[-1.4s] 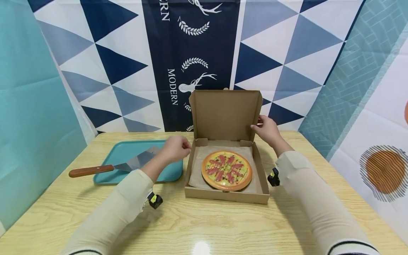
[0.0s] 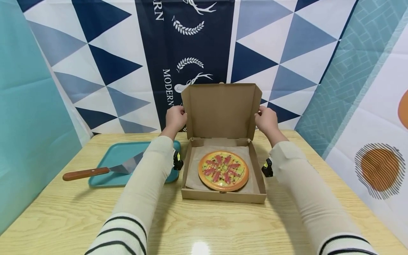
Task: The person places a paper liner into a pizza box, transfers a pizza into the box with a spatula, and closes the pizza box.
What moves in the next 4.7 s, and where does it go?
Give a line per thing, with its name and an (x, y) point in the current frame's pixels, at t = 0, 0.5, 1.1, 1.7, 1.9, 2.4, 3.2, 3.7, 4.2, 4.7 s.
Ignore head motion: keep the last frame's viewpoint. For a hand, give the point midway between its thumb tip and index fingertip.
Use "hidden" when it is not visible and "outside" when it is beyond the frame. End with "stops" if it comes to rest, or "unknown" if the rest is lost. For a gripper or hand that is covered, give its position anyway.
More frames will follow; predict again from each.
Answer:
cardboard pizza box: (222, 142) (223, 142) (223, 144) (223, 147) (224, 149) (224, 155) (223, 157) stops
left hand: (191, 115) (195, 111) (196, 112) (194, 120) (192, 120) (191, 119) (195, 132) (195, 131) (196, 137) (197, 145)
right hand: (263, 113) (262, 109) (260, 114) (259, 123) (262, 126) (268, 122) (266, 132) (267, 132) (269, 137) (265, 145)

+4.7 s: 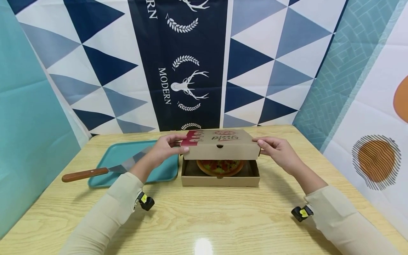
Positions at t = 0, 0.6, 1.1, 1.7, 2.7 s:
left hand: (194, 143) (197, 151) (198, 161) (199, 165) (204, 168)
right hand: (262, 141) (260, 154) (259, 161) (259, 166) (249, 167)

